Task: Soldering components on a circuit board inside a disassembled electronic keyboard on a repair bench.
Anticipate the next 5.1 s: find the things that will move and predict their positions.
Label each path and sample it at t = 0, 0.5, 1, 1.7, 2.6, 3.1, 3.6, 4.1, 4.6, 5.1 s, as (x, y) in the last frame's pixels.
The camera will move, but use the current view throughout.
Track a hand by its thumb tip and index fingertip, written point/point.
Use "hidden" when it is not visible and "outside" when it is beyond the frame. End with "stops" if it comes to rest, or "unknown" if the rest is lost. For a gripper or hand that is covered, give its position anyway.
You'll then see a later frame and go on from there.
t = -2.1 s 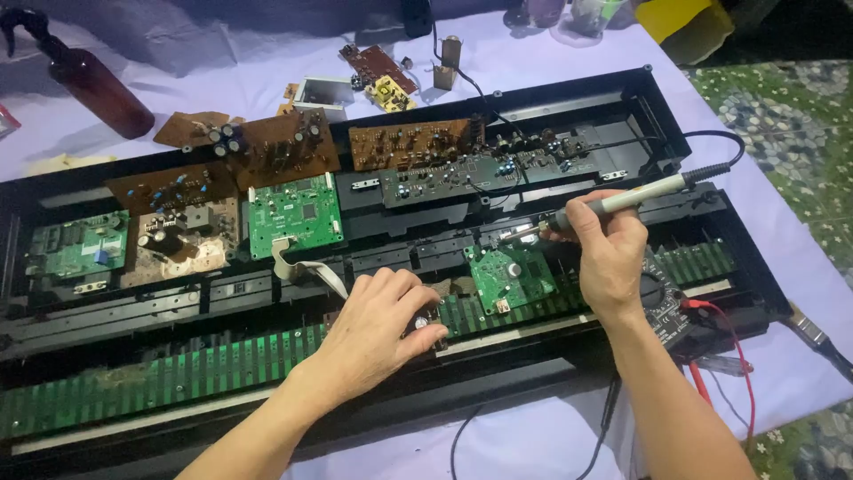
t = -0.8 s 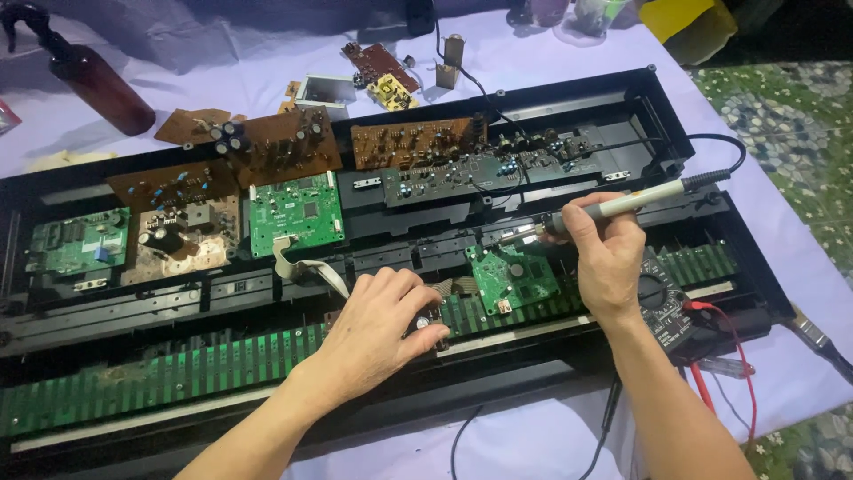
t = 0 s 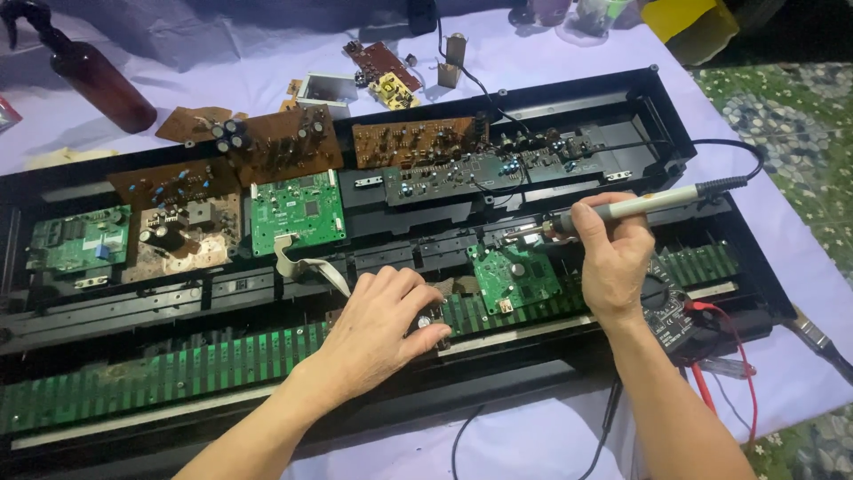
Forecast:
soldering iron with white and grey handle: (621, 209) (618, 210) (619, 206) (618, 206) (618, 207) (619, 207) (617, 209) (621, 209) (606, 213) (604, 209)
right hand: (580, 207)/(584, 205) (576, 207)/(580, 205) (577, 203)/(582, 203) (576, 204)/(580, 204) (576, 205)/(579, 208) (577, 206)/(579, 207) (572, 209)/(576, 210) (579, 206)/(579, 208) (561, 214)/(564, 213) (561, 213)/(563, 212)

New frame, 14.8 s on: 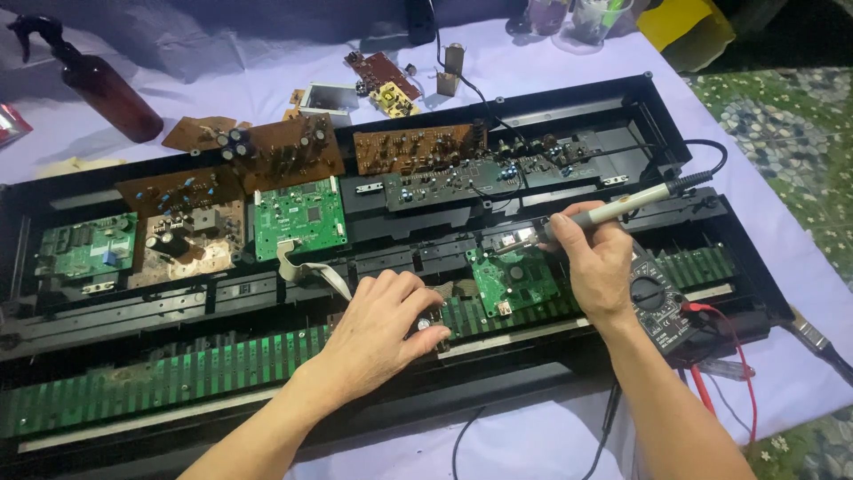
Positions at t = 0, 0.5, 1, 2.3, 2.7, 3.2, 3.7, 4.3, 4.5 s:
right hand: (558, 218)/(555, 220) (565, 214)/(565, 216) stops

